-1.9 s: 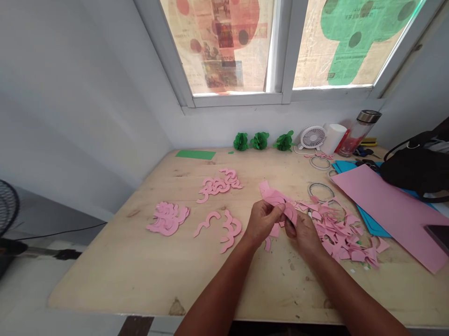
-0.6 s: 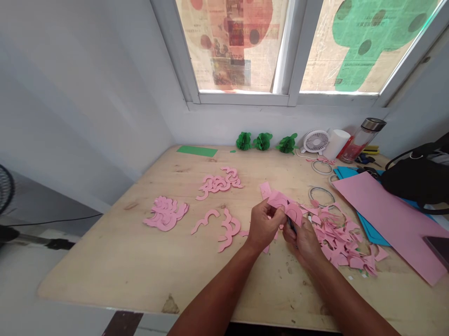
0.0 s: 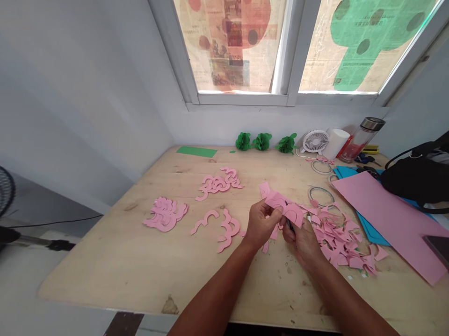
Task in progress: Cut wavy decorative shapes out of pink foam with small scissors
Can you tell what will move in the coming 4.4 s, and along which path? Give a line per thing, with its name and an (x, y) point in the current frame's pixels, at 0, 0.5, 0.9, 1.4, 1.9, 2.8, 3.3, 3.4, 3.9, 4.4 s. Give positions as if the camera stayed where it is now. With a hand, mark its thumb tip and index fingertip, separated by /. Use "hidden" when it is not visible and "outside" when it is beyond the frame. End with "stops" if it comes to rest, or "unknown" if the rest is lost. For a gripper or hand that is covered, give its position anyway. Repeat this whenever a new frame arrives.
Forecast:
pink foam piece with wavy outline: (284, 207) (283, 208) (282, 208) (283, 208) (282, 209) (281, 212) (282, 214) (282, 214) (279, 216) (280, 218)
small dark scissors: (290, 224) (289, 226) (289, 226) (289, 226) (286, 224) (282, 206) (284, 207) stops

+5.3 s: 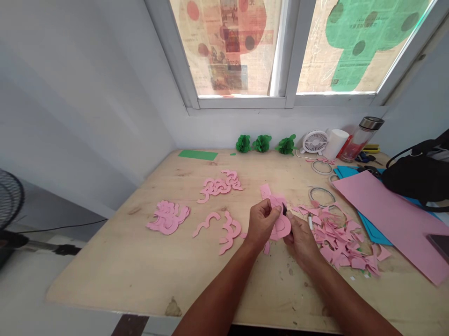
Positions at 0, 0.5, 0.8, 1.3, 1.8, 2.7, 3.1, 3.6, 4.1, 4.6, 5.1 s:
right hand: (287, 213)/(290, 230) (286, 213)/(291, 233) (285, 214)/(289, 234) (286, 213)/(289, 234) (287, 213)/(290, 234) (286, 213)/(286, 231) (284, 214)/(281, 229) stops

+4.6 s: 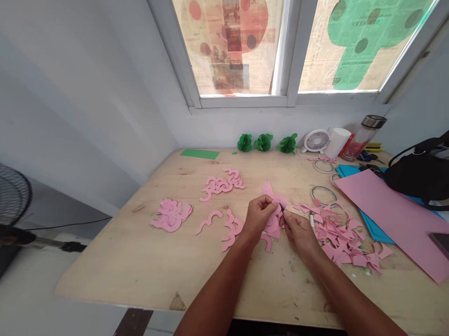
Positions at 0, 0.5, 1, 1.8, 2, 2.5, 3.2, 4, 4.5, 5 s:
pink foam piece with wavy outline: (274, 217) (274, 217) (278, 218) (289, 222) (290, 222) (290, 222) (284, 223) (278, 221) stops
small dark scissors: (283, 213) (283, 211) (284, 209) (289, 205) (290, 205) (290, 205) (290, 207) (288, 214) stops
left hand: (281, 204)/(276, 210) (279, 203)/(274, 207) (279, 203)/(276, 210) (288, 209)/(284, 216) (288, 208)/(285, 215) (289, 208)/(286, 215) (287, 208)/(283, 214) (284, 206)/(280, 210) stops
right hand: (285, 211)/(282, 227) (284, 212)/(283, 228) (286, 212)/(290, 229) (291, 210)/(284, 223) (292, 209)/(285, 223) (293, 209)/(286, 222) (291, 210)/(286, 223) (289, 210)/(291, 228) stops

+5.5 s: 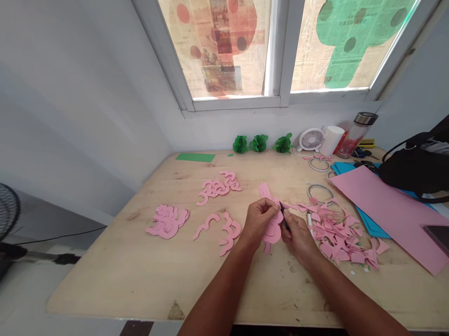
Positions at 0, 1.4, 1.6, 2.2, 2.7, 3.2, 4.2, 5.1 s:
pink foam piece with wavy outline: (274, 226) (265, 230) (265, 230) (265, 230) (265, 231) (269, 217) (279, 212) (267, 199)
small dark scissors: (283, 216) (280, 217) (279, 216) (279, 216) (279, 216) (284, 211) (305, 207) (288, 221)
left hand: (281, 207)/(278, 213) (278, 211)/(273, 216) (278, 210)/(274, 216) (278, 210)/(274, 216) (278, 211)/(274, 217) (270, 201)/(269, 204) (269, 202)/(266, 206) (270, 202)/(270, 202)
right hand: (284, 211)/(289, 232) (281, 213)/(278, 227) (281, 213)/(278, 227) (281, 213)/(278, 228) (280, 213)/(278, 228) (278, 216)/(276, 222) (292, 208)/(294, 213) (289, 211)/(282, 222)

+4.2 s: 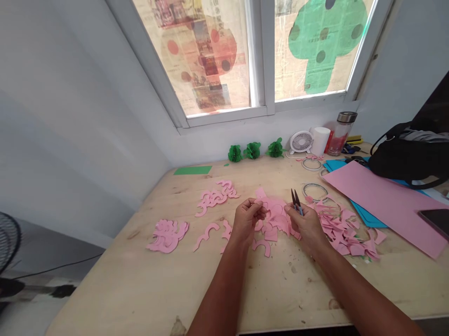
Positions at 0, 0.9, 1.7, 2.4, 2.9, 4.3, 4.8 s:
pink foam piece with wavy outline: (273, 211) (261, 200) stops
small dark scissors: (297, 203) (283, 219) (284, 220) (283, 219) (283, 219) (280, 214) (279, 212)
left hand: (263, 203)/(261, 207) (264, 202)/(264, 203) (270, 205)/(269, 207) stops
right hand: (285, 206)/(288, 211) (282, 209)/(277, 221) stops

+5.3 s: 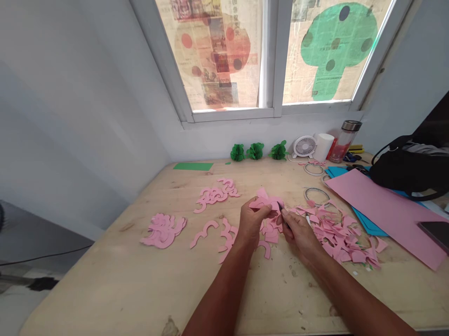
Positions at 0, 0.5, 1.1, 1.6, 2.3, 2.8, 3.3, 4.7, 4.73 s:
pink foam piece with wavy outline: (265, 203) (264, 203) (264, 202) (265, 202) (263, 204) (263, 205) (263, 206) (263, 213) (263, 213)
small dark scissors: (282, 212) (281, 212) (281, 212) (280, 212) (277, 213) (275, 215) (275, 215) (273, 218) (273, 218)
left hand: (274, 206)/(272, 207) (271, 205)/(270, 208) (270, 203)/(267, 203) (275, 206)/(276, 212) (272, 211)/(274, 217) (270, 213)/(271, 220) (271, 214)/(271, 220) (269, 222)/(270, 226) (269, 222)/(270, 226)
right hand: (283, 211)/(281, 226) (283, 211)/(279, 226) (281, 211)/(280, 227) (280, 212)/(279, 227) (279, 214)/(278, 230) (278, 216)/(276, 231) (278, 216)/(276, 232) (276, 220)/(277, 238) (276, 220)/(276, 238)

